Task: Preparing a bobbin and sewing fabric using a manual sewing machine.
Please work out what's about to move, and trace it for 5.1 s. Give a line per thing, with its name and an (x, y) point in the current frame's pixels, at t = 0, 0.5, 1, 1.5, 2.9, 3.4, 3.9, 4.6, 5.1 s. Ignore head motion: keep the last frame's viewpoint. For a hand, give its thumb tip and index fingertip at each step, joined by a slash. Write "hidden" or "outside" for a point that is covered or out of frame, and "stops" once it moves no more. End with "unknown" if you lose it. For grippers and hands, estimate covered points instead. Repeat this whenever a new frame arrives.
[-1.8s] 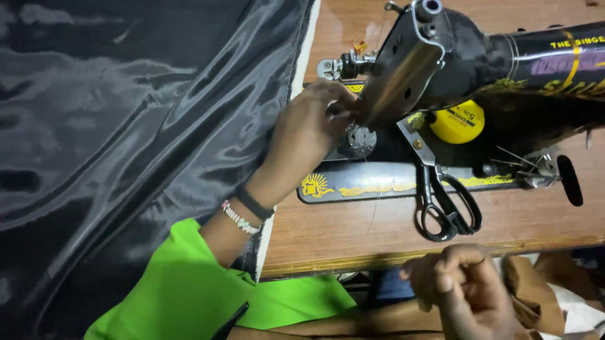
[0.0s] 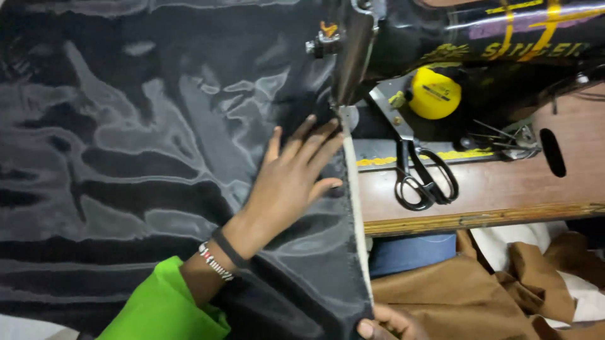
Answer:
black satin fabric: (180, 165) (198, 155) (188, 144) (213, 120) (203, 119) (209, 111) stops
cream fabric panel: (355, 198) (358, 183) (349, 176) (347, 178) (351, 171) (354, 167) (357, 173) (358, 169) (354, 144)
left hand: (339, 184)/(340, 136) (353, 169)/(318, 109) (354, 177)/(329, 110) (349, 149)/(340, 85) (348, 140)/(336, 73) (354, 141)/(342, 69) (358, 150)/(343, 83) (356, 144)/(343, 70) (354, 158)/(342, 88)
right hand: (361, 319)/(345, 304) (392, 264)/(393, 285) (346, 95)/(351, 63) (407, 22)/(341, 13) unknown

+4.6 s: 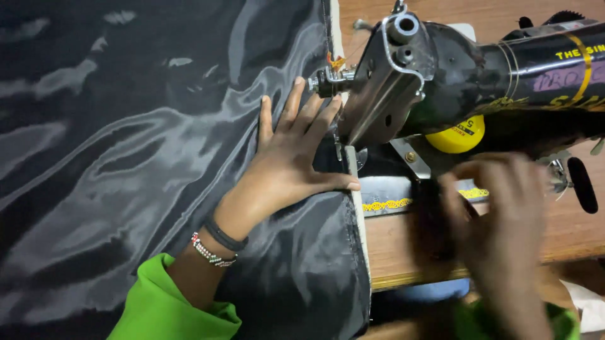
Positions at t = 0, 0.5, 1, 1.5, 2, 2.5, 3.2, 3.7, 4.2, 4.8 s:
black satin fabric: (170, 165) (167, 171) (170, 170) (171, 173) (172, 210) (129, 286) (77, 288) (77, 286) outside outside
cream fabric panel: (358, 208) (354, 182) (354, 181) (355, 206) (358, 247) (352, 267) outside outside outside outside
left hand: (357, 189)/(339, 100) (355, 202)/(338, 119) (350, 188)/(335, 95) (350, 180)/(333, 88) outside/(325, 337) outside outside outside unknown
right hand: (441, 176)/(455, 179) (361, 264)/(351, 236) (357, 261)/(350, 224) (371, 318)/(368, 299) (361, 328)/(326, 314) outside outside outside outside outside

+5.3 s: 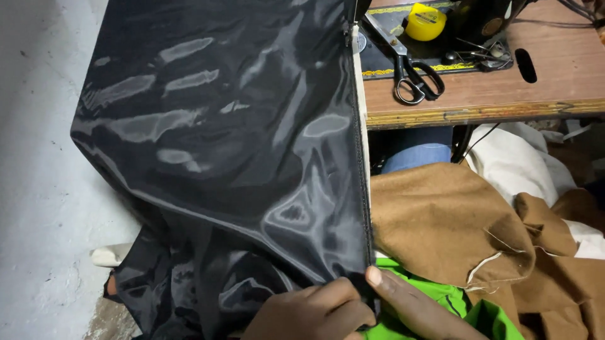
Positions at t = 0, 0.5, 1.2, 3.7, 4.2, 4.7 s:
black satin fabric: (232, 151) (232, 150) (234, 145) (224, 100) (224, 113) (229, 94)
cream fabric panel: (366, 165) (365, 161) (365, 158) (352, 73) (354, 103) (353, 103)
left hand: (362, 321)/(363, 318) (375, 329)/(362, 296) (392, 294)/(360, 271) unknown
right hand: (373, 273)/(333, 274) (363, 274)/(342, 282) (380, 281)/(357, 275) (353, 230)/(341, 228) (346, 213)/(336, 215) (344, 207)/(335, 208)

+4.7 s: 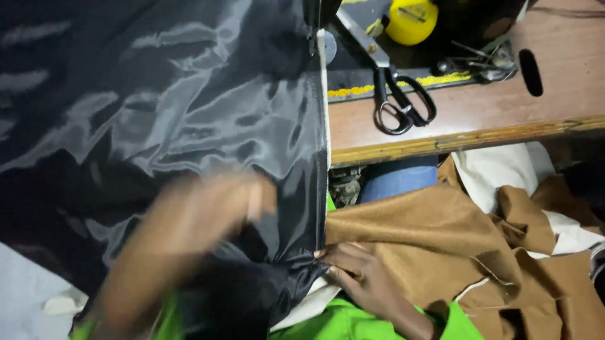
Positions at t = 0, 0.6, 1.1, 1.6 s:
black satin fabric: (165, 142) (169, 113) (177, 108) (176, 101)
cream fabric panel: (327, 132) (329, 130) (329, 124) (328, 117)
left hand: (243, 209)/(264, 212) (305, 39)/(304, 13) (310, 12)/(299, 29) outside/(300, 2)

